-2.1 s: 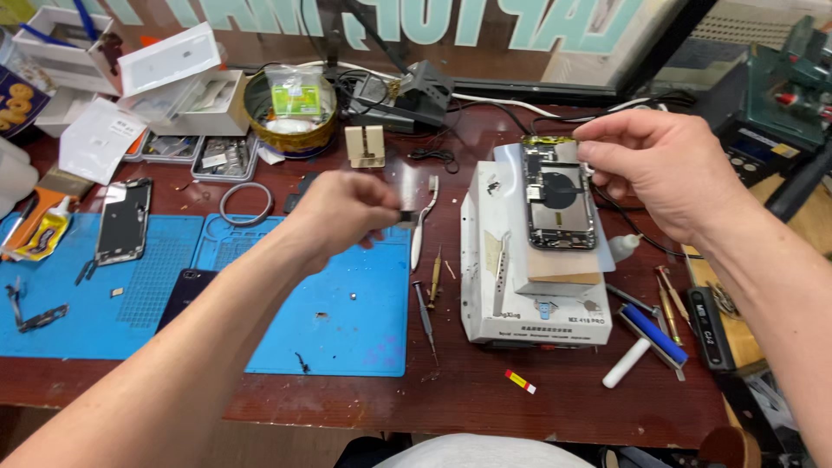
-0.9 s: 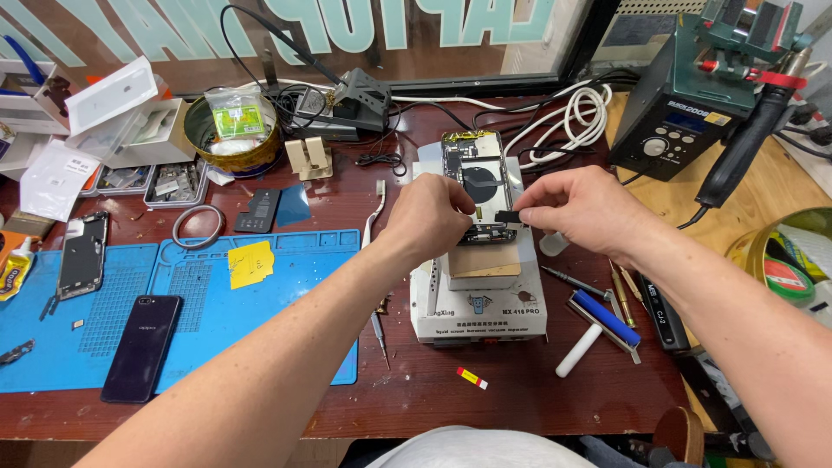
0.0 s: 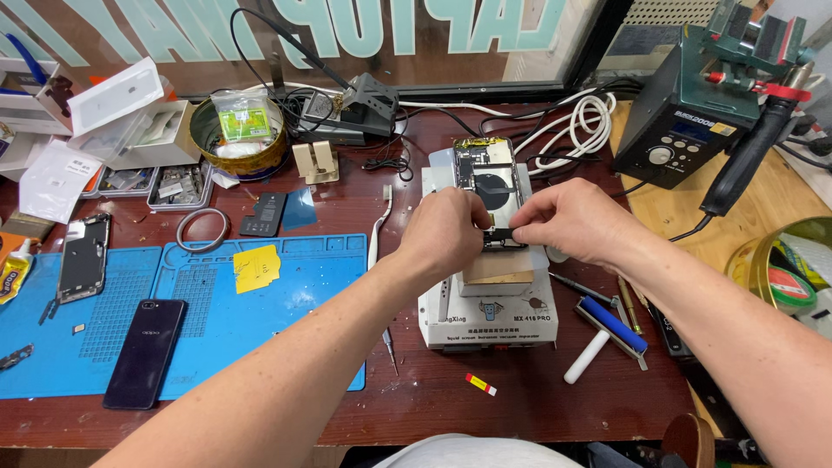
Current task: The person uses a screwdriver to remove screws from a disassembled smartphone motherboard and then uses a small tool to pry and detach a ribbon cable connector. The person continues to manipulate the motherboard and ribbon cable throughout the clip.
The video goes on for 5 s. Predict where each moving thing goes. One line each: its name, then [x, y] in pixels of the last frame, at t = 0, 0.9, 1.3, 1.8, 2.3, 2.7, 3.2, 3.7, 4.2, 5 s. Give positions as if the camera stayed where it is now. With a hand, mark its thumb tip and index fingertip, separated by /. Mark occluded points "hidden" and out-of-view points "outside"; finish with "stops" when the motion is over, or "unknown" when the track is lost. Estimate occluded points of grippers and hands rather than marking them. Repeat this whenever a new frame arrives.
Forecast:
left hand: [467, 233]/[485, 224] [474, 234]/[486, 226] [474, 234]/[486, 226] [472, 234]/[486, 226] [471, 236]/[487, 228] [473, 236]/[487, 229] [495, 239]/[485, 230] [495, 239]/[483, 231] [478, 235]/[486, 229] [484, 241]/[485, 230]

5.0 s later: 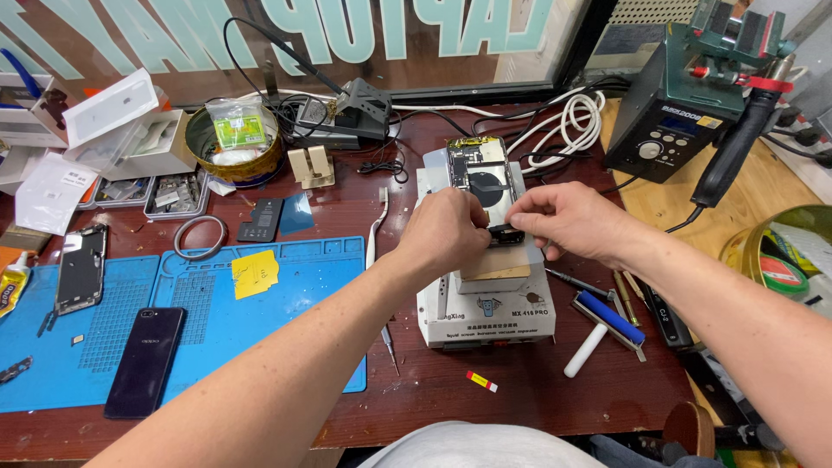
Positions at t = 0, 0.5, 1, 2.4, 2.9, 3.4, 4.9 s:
small black phone component: [502, 231] [504, 221] [509, 209] [498, 232] stops
right hand: [513, 220]/[507, 224] [520, 223]/[512, 218] [527, 211]/[520, 206] [510, 233]/[510, 226] [516, 228]/[512, 228] [511, 231]/[509, 230] [518, 236]/[508, 231]

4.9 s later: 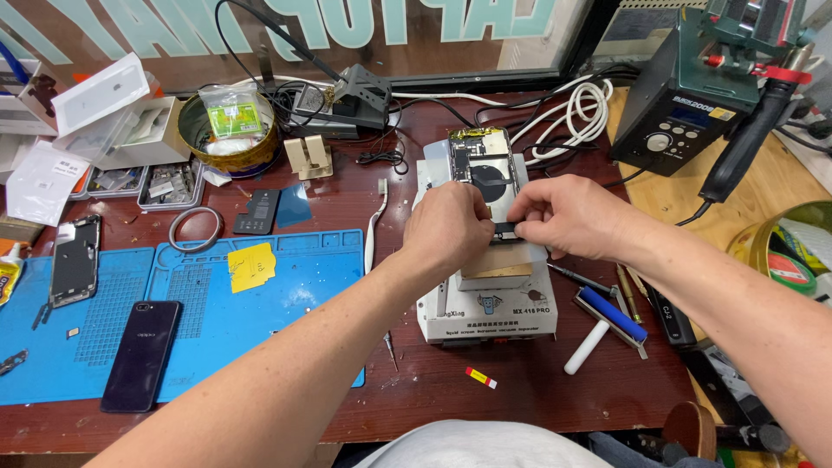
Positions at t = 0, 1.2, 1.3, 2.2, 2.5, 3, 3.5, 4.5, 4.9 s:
left hand: [483, 229]/[484, 223] [476, 226]/[483, 220] [478, 226]/[483, 221] [491, 240]/[487, 218] [490, 249]/[489, 221] [490, 249]/[490, 222] [490, 231]/[486, 221] stops

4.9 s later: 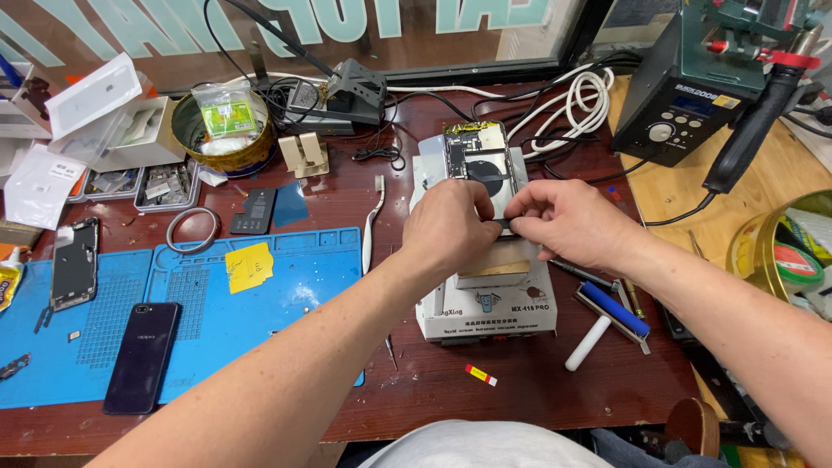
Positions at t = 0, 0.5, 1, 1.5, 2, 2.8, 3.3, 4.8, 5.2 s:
small black phone component: [503, 225] [502, 224] [504, 229] [493, 229] [495, 230] [504, 227] [508, 220] [486, 219] [497, 212]
left hand: [493, 231]/[485, 221] [492, 235]/[485, 220] [492, 238]/[486, 223] [483, 248]/[484, 222] [482, 247]/[487, 222] [476, 226]/[483, 219] [480, 226]/[484, 220] [486, 226]/[485, 237] [486, 212]/[492, 226]
right hand: [515, 226]/[510, 221] [514, 231]/[509, 223] [518, 237]/[503, 227] [513, 231]/[508, 228] [510, 234]/[506, 229] [518, 217]/[514, 217] [523, 210]/[524, 208] [529, 236]/[522, 225] [532, 217]/[520, 211]

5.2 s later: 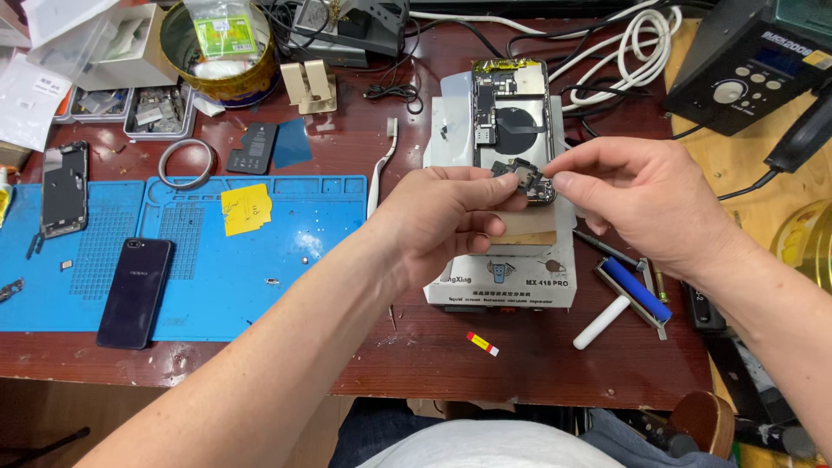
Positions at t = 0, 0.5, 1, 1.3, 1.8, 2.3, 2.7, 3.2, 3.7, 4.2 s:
small black phone component: [525, 179] [508, 194] [506, 194] [505, 194] [504, 196] [507, 197] [505, 199] [563, 138] [552, 187] [538, 181]
left hand: [512, 179]/[517, 195] [506, 201]/[495, 211] [504, 201]/[500, 212] [503, 200]/[499, 211] [502, 201]/[497, 211] [505, 201]/[498, 212] [508, 201]/[498, 216] [562, 152]/[561, 150] [493, 176]/[503, 160] [530, 204]/[523, 169]
right hand: [565, 188]/[551, 180] [549, 187]/[568, 184] [541, 196]/[580, 183] [539, 199]/[582, 183] [539, 201]/[575, 183] [557, 209]/[550, 192] [550, 217]/[548, 203] [582, 138]/[568, 137] [571, 174]/[566, 169] [562, 172]/[558, 167]

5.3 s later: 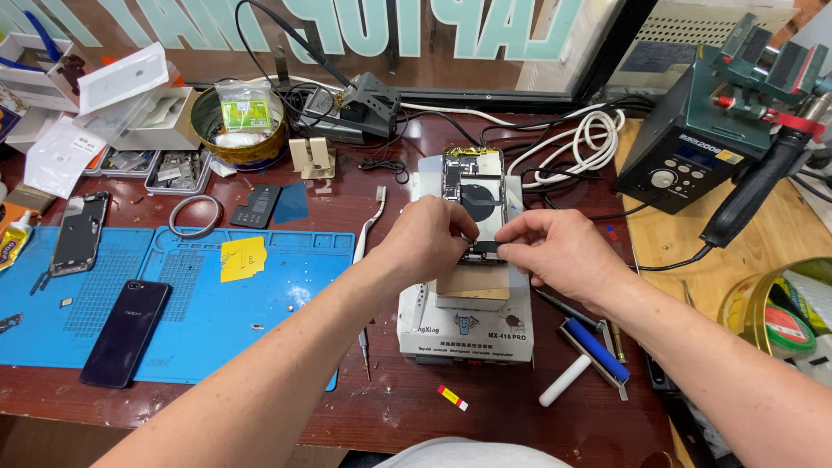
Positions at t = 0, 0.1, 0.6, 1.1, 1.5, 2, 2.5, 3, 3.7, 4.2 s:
left hand: [462, 240]/[471, 235] [461, 240]/[472, 236] [456, 240]/[473, 234] [463, 247]/[473, 235] [467, 246]/[475, 238] [478, 250]/[476, 237] [473, 249]/[479, 239] [478, 251]/[474, 237] [477, 253]/[493, 247] [476, 250]/[494, 247]
right hand: [504, 253]/[497, 245] [501, 254]/[497, 244] [506, 252]/[501, 245] [508, 250]/[499, 244] [499, 250]/[494, 245] [511, 243]/[495, 235] [502, 251]/[498, 247] [518, 232]/[512, 223] [508, 253]/[502, 224] [520, 251]/[508, 234]

